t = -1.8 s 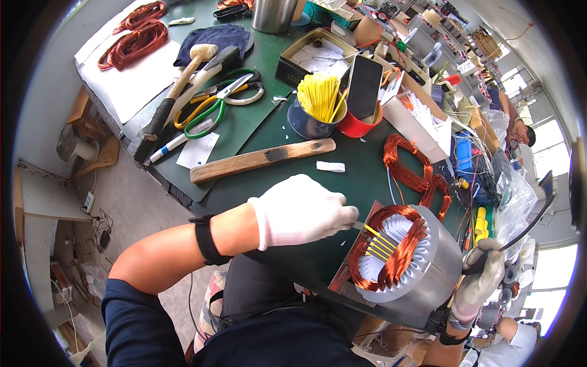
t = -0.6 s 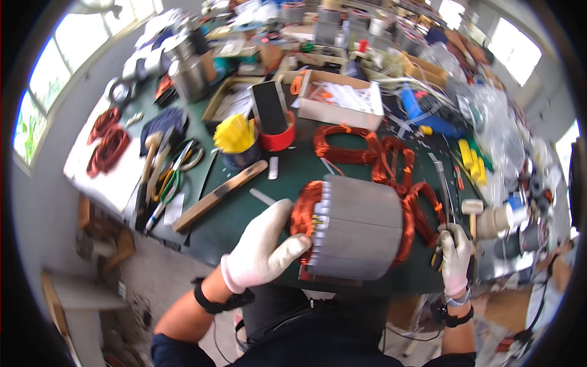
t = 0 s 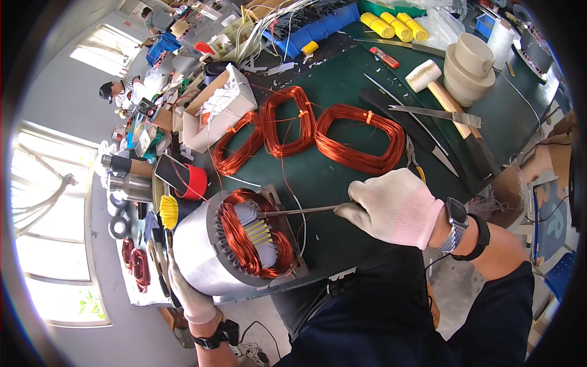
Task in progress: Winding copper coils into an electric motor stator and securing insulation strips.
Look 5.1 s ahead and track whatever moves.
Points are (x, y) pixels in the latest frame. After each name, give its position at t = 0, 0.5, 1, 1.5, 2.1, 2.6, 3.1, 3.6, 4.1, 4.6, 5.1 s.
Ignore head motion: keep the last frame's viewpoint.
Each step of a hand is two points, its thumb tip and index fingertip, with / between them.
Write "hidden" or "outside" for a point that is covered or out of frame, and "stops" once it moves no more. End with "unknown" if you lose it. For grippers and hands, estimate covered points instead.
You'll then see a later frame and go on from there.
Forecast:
steel motor stator with copper windings: (234, 242) (227, 246) (218, 243) (225, 242) (227, 248) (235, 256) (232, 263) (231, 263) (232, 267) (232, 257) (237, 266)
long metal slot-pressing tool: (301, 211) (295, 208) (275, 218) (283, 226) (296, 192) (303, 192) (299, 198) (299, 201) (295, 197) (283, 185) (292, 198)
left hand: (192, 262)/(174, 245) (180, 262)/(171, 245) (154, 263)/(163, 251) (175, 261)/(168, 243) (176, 271)/(170, 251) (176, 274)/(176, 255) (177, 279)/(174, 260) (203, 281)/(170, 263) (197, 285)/(168, 267) (181, 273)/(174, 257) (206, 279)/(181, 261)
right hand: (343, 211)/(368, 206) (339, 200)/(350, 191) (296, 220)/(292, 213) (297, 216)/(314, 196) (323, 214)/(348, 192) (363, 226)/(383, 201) (351, 217)/(373, 199) (351, 227)/(371, 203) (347, 223)/(373, 204) (333, 205)/(353, 191) (358, 224)/(377, 195)

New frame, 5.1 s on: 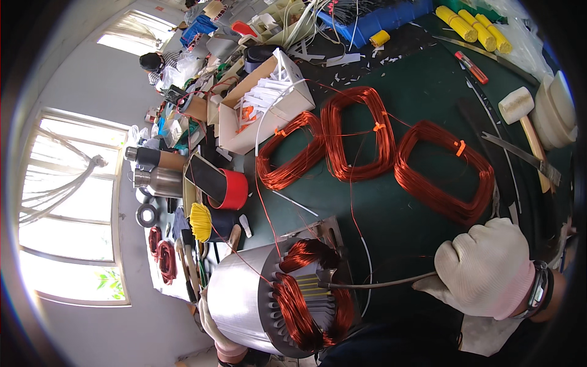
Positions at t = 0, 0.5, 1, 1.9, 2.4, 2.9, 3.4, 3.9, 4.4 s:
steel motor stator with copper windings: (277, 297) (277, 295) (281, 287) (353, 258) (289, 286) (244, 322) stops
long metal slot-pressing tool: (378, 284) (380, 282) (360, 280) hidden hidden hidden (502, 184) stops
left hand: (239, 306)/(212, 283) (243, 303)/(209, 281) (223, 291)/(238, 268) (285, 286)/(291, 278) (278, 286)/(284, 275) (213, 239)/(209, 234) (204, 234)/(203, 235) outside outside
right hand: (428, 285)/(457, 260) (427, 274)/(454, 262) (398, 273)/(432, 253) (480, 215)/(480, 167) (417, 264)/(409, 237) (446, 306)/(451, 284) (433, 316)/(435, 305) outside outside

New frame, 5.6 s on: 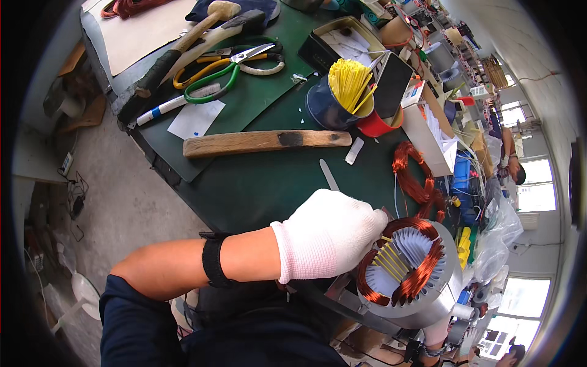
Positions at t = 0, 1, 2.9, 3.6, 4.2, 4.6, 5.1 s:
steel motor stator with copper windings: (410, 272) (411, 272) (411, 272) (408, 273) (413, 273) (404, 258) (383, 249)
flat gray metal blade: (328, 175) (345, 214) (369, 227) (348, 208) (330, 193) stops
yellow insulation strip: (385, 239) hidden (387, 240) (398, 251) hidden hidden hidden
left hand: (367, 238)/(363, 233) (361, 213)/(346, 204) (351, 229)/(353, 216) (365, 235)/(367, 225) (393, 262)/(386, 238) (310, 237)/(296, 169) unknown
right hand: (419, 304)/(432, 288) (413, 285)/(421, 290) (472, 291)/(474, 277) (481, 271)/(470, 260) (429, 292)/(447, 274) (397, 298)/(422, 283) (374, 304)/(383, 288)

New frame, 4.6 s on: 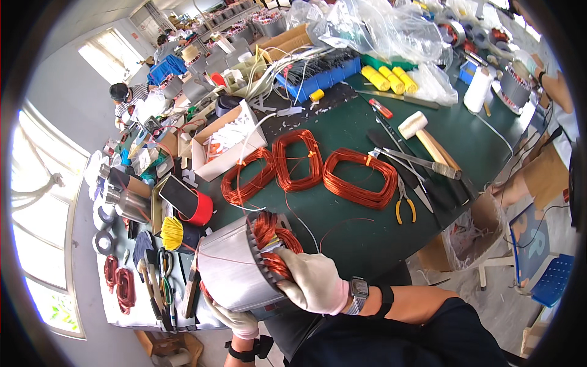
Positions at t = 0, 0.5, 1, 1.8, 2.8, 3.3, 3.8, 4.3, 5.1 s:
white-headed mallet: (423, 138) (423, 138) (423, 138) (419, 139) (437, 125) (434, 124) (424, 123) (309, 265) outside
wooden stick with dark grip: (444, 153) (444, 153) (444, 153) (438, 149) (443, 143) (438, 139) (437, 155) (261, 296) (233, 291)
right hand: (275, 280)/(274, 252) (313, 282)/(310, 262) (317, 293)/(315, 286) (443, 178)/(447, 172) (471, 153)/(467, 137) (462, 151)/(461, 139) (451, 173)/(450, 170) (331, 308)/(346, 281) (328, 340)/(328, 318)

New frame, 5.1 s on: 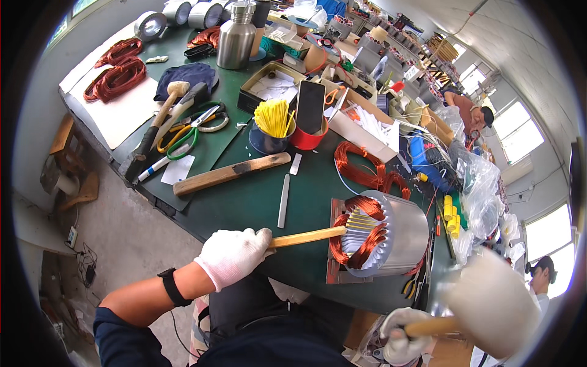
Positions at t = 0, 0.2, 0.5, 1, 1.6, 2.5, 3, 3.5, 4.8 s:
steel motor stator with copper windings: (382, 234) (382, 234) (382, 234) (366, 229) (369, 222) (369, 222) (369, 222) (369, 222) (324, 222)
white-headed mallet: (468, 317) (319, 280) (376, 294) (440, 296) (402, 287) (425, 260) (463, 280) stops
wooden stick with dark grip: (303, 238) (300, 236) (305, 223) (396, 278) (380, 256) (417, 285) (388, 235) (388, 235) hidden
large copper wire coil: (414, 253) (414, 253) (414, 253) (414, 253) (414, 253) (414, 253) (414, 253) (406, 245) (405, 245)
left hand: (270, 254)/(257, 243) (268, 249)/(255, 239) (298, 277)/(306, 266) (344, 287)/(355, 265) (371, 298)/(376, 293) (386, 325)/(384, 319) (218, 200)/(220, 201) (310, 273)/(311, 250) (253, 209)/(253, 183)
right hand: (385, 332)/(389, 316) (336, 310)/(345, 305) (342, 320)/(348, 311) (382, 321)/(386, 314) (380, 318)/(386, 307) (410, 293)/(415, 291) (424, 272)/(429, 266) (408, 245)/(413, 242) (393, 266)/(395, 261)

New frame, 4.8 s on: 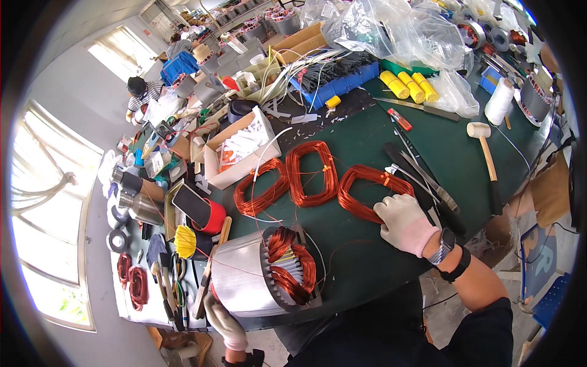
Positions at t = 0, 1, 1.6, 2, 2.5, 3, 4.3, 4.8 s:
white-headed mallet: (484, 147) (484, 147) (484, 147) (484, 147) (484, 147) (484, 147) (480, 141) (425, 185)
wooden stick with dark grip: (201, 296) (201, 296) (201, 296) (201, 296) (201, 296) (201, 296) (201, 296) (207, 272)
large copper wire coil: (374, 193) (389, 200) stops
copper lead wire with white sleeve: (270, 145) (314, 199) (383, 259) (386, 275) (378, 293) (382, 269) (435, 202) hidden
left hand: (220, 303)/(210, 288) (202, 280)/(213, 264) (224, 290)/(204, 282) (202, 283)/(211, 266) (215, 283)/(207, 273) (234, 317)/(230, 310) (296, 301)/(287, 293) (231, 284)/(223, 279)
right hand: (386, 222)/(383, 215) (400, 229)/(401, 224) (352, 314)/(340, 305) (345, 309)/(339, 297) (422, 242)/(423, 231) (317, 322)/(324, 312) (497, 176)/(498, 176) (406, 263)/(409, 262)

